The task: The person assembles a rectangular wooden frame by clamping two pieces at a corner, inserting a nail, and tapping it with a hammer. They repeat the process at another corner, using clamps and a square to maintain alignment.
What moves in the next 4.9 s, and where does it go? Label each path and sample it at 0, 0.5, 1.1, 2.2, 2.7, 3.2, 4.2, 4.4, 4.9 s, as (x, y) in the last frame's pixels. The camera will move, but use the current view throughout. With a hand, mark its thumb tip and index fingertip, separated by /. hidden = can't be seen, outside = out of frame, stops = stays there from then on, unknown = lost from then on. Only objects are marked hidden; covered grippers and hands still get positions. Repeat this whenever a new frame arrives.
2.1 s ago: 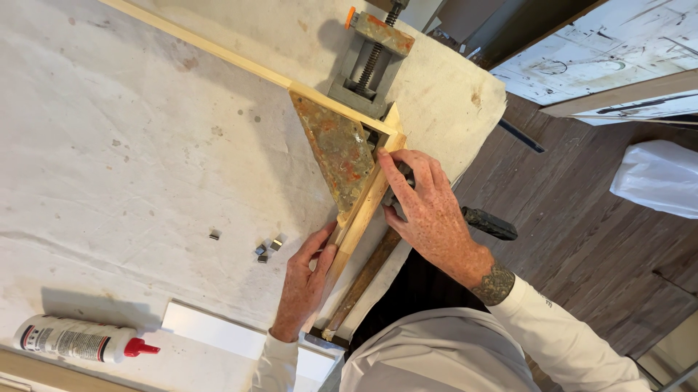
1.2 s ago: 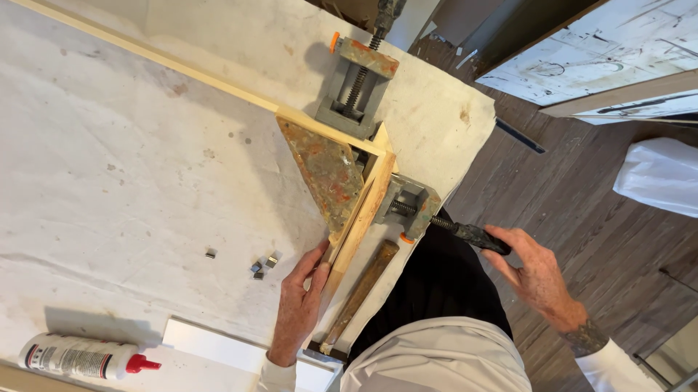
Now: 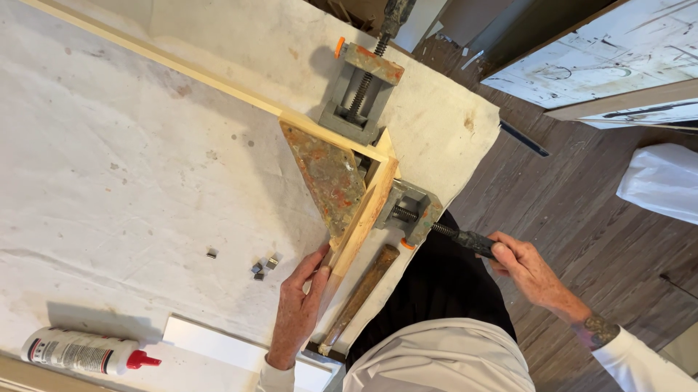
black clamp screw handle: (480, 245) (479, 247) (465, 236) (467, 239) (474, 243) stops
left hand: (326, 269)/(328, 247) (327, 269)/(328, 246) (322, 267)/(331, 245) (326, 264)/(333, 244) (326, 266)/(332, 246) (327, 267)/(332, 247) (329, 262)/(330, 244) (328, 263)/(328, 243) (319, 270)/(312, 243)
right hand: (498, 247)/(480, 260) (472, 259)/(472, 236) (458, 254)/(486, 262) (456, 262)/(483, 264) (410, 176)/(455, 176) (420, 156)/(430, 125) (435, 203)/(446, 117) (413, 201)/(421, 119) (466, 285)/(437, 161)

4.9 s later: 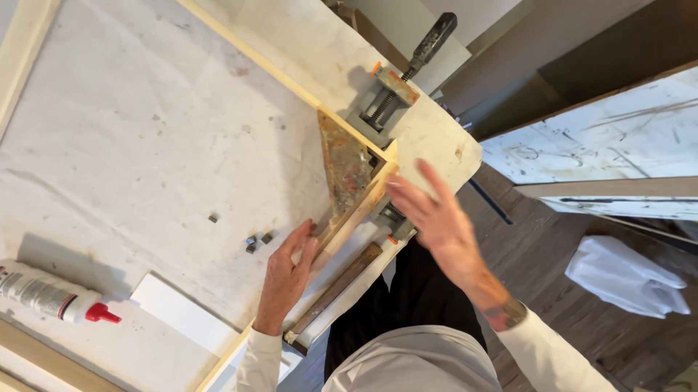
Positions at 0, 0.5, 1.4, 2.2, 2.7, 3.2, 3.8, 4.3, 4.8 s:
black clamp screw handle: (428, 246) (428, 246) (428, 246) (428, 246) (451, 254) stops
black clamp screw handle: (433, 41) (433, 41) (433, 41) (433, 41) (433, 41) (429, 56) (426, 55) (424, 51) (423, 46)
small metal V-nail: (213, 218) (213, 218) (213, 218) (213, 218) (213, 218) (213, 218) (213, 218) (209, 224) (290, 272)
left hand: (315, 238)/(311, 219) (293, 312)/(304, 282) outside outside (457, 251)/(443, 238) (454, 227)/(458, 258) (421, 255)/(414, 253) (216, 231)/(208, 228) (286, 292)/(283, 271)
right hand: (441, 239)/(431, 158) (492, 192)/(441, 184) outside outside/(617, 331) (514, 160)/(528, 166) (421, 79)/(442, 54) (434, 62)/(429, 42) (369, 159)/(356, 157) (327, 265)/(272, 253)

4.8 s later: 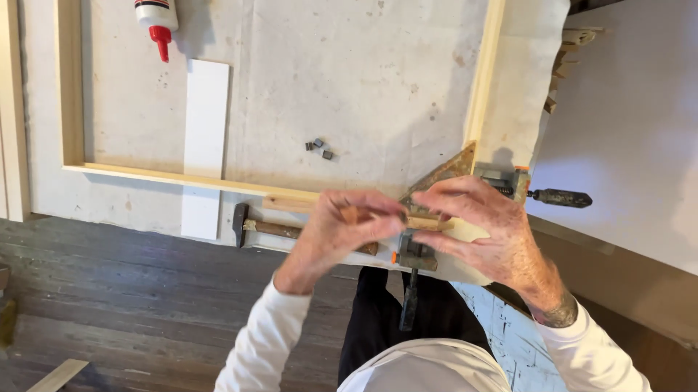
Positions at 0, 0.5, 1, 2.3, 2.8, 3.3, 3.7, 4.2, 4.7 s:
small metal V-nail: (405, 219) (404, 329) (389, 360) (417, 303) (450, 231) (444, 232) (393, 282) outside outside
small metal V-nail: hidden hidden hidden (413, 301) (399, 215) (358, 138) (358, 146) stops
left hand: (393, 227)/(399, 213) (398, 345)/(407, 324) (383, 374)/(392, 350) (412, 305)/(417, 299) (393, 218)/(395, 206) (353, 155)/(358, 151) (357, 318)/(358, 314) outside outside
right hand: (422, 243)/(421, 199) (406, 341)/(405, 323) (383, 376)/(390, 370) (423, 316)/(422, 295) (449, 244)/(456, 244) (454, 237)/(447, 230) (399, 289)/(399, 297) outside outside

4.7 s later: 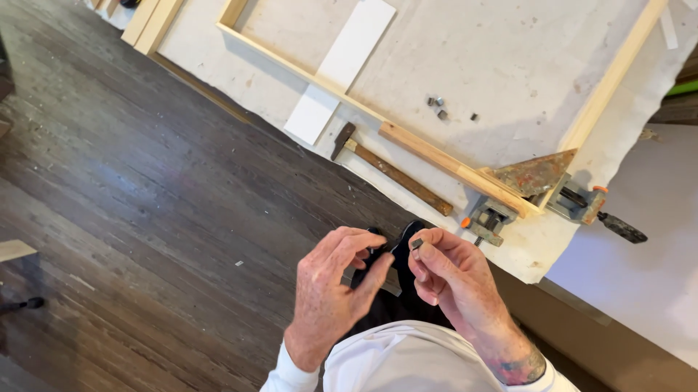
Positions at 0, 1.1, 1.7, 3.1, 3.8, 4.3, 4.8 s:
small metal V-nail: (417, 244) (416, 247) (420, 257) (422, 252) (433, 241) (389, 211) (433, 226)
left hand: (390, 250)/(381, 252) (394, 256)/(395, 254) (396, 257)/(395, 265) (391, 265)/(389, 265) (373, 262)/(381, 261) (440, 315)/(443, 264) (343, 303)/(396, 251)
right hand: (421, 248)/(416, 254) (419, 250)/(421, 261) (421, 261)/(421, 267) (427, 257)/(424, 256) (440, 246)/(434, 248) (398, 217)/(396, 213) (426, 233)/(418, 226)

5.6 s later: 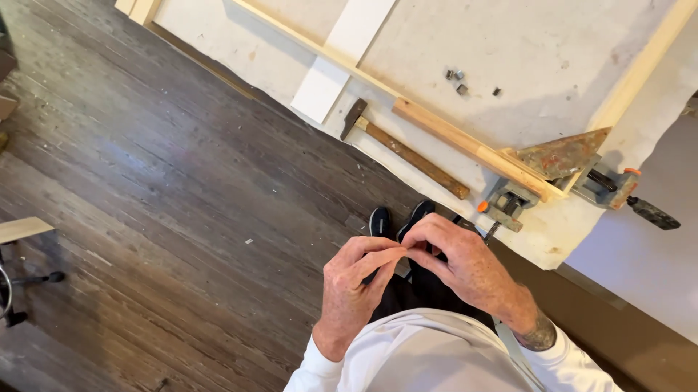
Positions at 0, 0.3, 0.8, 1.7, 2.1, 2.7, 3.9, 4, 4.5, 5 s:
wooden-handled hammer: (401, 151) (401, 151) (403, 150) (687, 160) (658, 145) (658, 141) (646, 247) (649, 250) (618, 237) (637, 244)
small metal V-nail: (406, 250) (400, 248) (417, 251) (576, 191) (569, 191) stops
left hand: (398, 252)/(404, 250) (396, 244)/(397, 245) (415, 252)/(418, 254) (571, 190)/(582, 189) (572, 189)/(578, 187) (569, 190)/(573, 187) (557, 192)/(571, 180) stops
right hand: (407, 252)/(405, 247) (407, 250)/(403, 239) (405, 169)/(415, 154) (590, 199)/(611, 205) (577, 192)/(596, 197) (576, 192)/(596, 195) (593, 304)/(594, 289) (593, 307)/(597, 288) (570, 296)/(584, 271) (581, 302)/(599, 276)

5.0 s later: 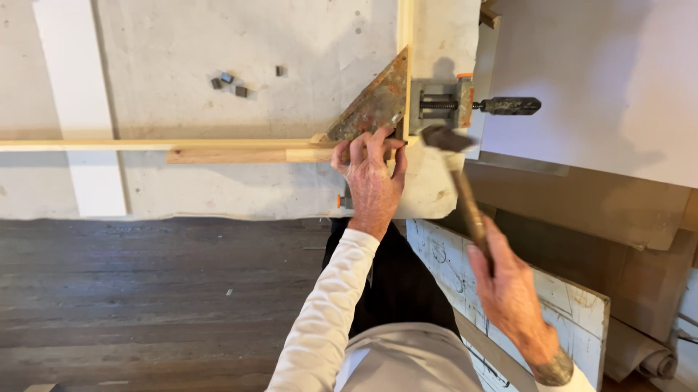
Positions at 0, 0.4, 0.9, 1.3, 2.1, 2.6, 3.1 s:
wooden-handled hammer: (464, 196) (487, 228) (444, 196) (462, 198) (530, 185) (454, 191) (473, 180)
left hand: (395, 152)/(388, 136) (403, 163)/(382, 108) (392, 162)/(391, 102) (391, 161)/(391, 102) (391, 159)/(391, 101) (392, 162)/(392, 102) (401, 161)/(386, 99)
right hand: (470, 256)/(478, 215) (495, 289)/(485, 267) (460, 259)/(460, 251) (472, 262)/(473, 250) (500, 256)/(500, 248) (477, 249)/(478, 238) (490, 241)/(490, 232)

